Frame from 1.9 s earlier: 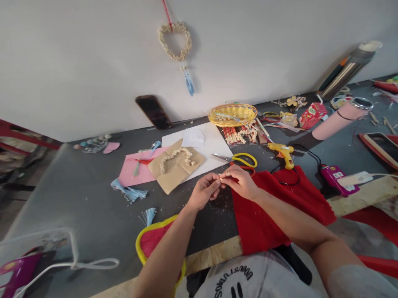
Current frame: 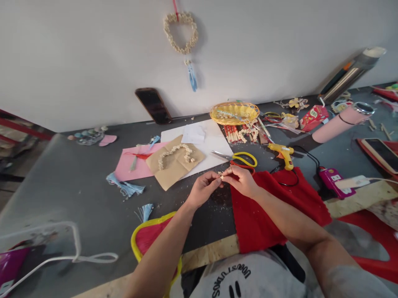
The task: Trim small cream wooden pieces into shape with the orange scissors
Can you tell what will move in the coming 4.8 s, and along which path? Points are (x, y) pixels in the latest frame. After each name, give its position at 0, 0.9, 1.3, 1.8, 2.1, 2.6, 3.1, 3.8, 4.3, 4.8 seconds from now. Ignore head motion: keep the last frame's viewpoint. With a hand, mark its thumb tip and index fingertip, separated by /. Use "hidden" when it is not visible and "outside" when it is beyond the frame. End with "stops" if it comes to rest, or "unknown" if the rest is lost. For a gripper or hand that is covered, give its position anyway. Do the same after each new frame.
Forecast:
scissors with orange and yellow handles: (234, 158) (234, 158) (234, 158) (234, 158) (234, 158) (234, 158) (232, 159) (226, 168) (224, 172) (224, 173)
small cream wooden piece: (220, 176) (220, 176) (220, 176) (221, 175) (220, 175) (220, 174) (215, 170) (204, 166) (208, 169) (207, 170)
left hand: (223, 179)/(221, 182) (223, 179)/(223, 181) (222, 179)/(223, 182) (222, 179)/(223, 181) (222, 179)/(223, 181) (221, 176)/(222, 178) (216, 171)/(217, 174) (207, 168)/(208, 169) (211, 170)/(212, 170) (211, 171)/(211, 171)
right hand: (223, 178)/(223, 178) (223, 178)/(224, 180) (222, 178)/(223, 179) (223, 177)/(223, 179) (223, 177)/(223, 179) (230, 168)/(227, 168) (241, 166)/(238, 156) (226, 184)/(225, 160) (223, 187)/(221, 164) (223, 185)/(220, 166)

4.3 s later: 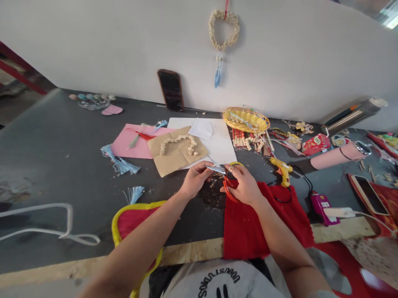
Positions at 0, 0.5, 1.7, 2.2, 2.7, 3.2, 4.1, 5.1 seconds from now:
left hand: (215, 168)/(214, 168) (215, 168)/(213, 169) (216, 169)/(214, 168) (216, 171)/(213, 171) (216, 171)/(214, 172) (214, 172)/(213, 172) (216, 176)/(213, 179) (219, 172)/(216, 172)

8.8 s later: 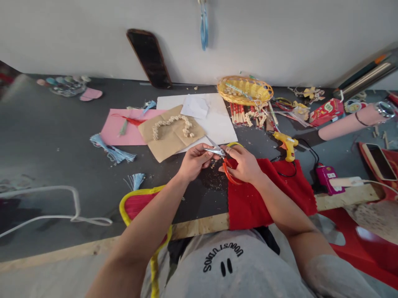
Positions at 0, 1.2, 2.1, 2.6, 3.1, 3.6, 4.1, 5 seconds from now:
scissors with orange and yellow handles: (224, 155) (224, 158) (224, 155) (224, 156) (245, 140) stops
small cream wooden piece: (213, 151) (214, 155) (214, 153) (214, 152) (203, 143) (205, 145) (214, 148) (221, 156)
left hand: (215, 152)/(212, 152) (215, 159)/(213, 160) (216, 156)/(212, 156) (217, 155)/(212, 154) (209, 145)/(206, 149) (209, 146)/(209, 144) (218, 150)/(215, 151) (222, 159)/(222, 159)
right hand: (219, 169)/(221, 147) (219, 175)/(219, 150) (219, 172)/(220, 147) (219, 172)/(220, 146) (242, 147)/(248, 131) (238, 149)/(234, 146) (227, 153)/(225, 155) (224, 158)/(224, 155)

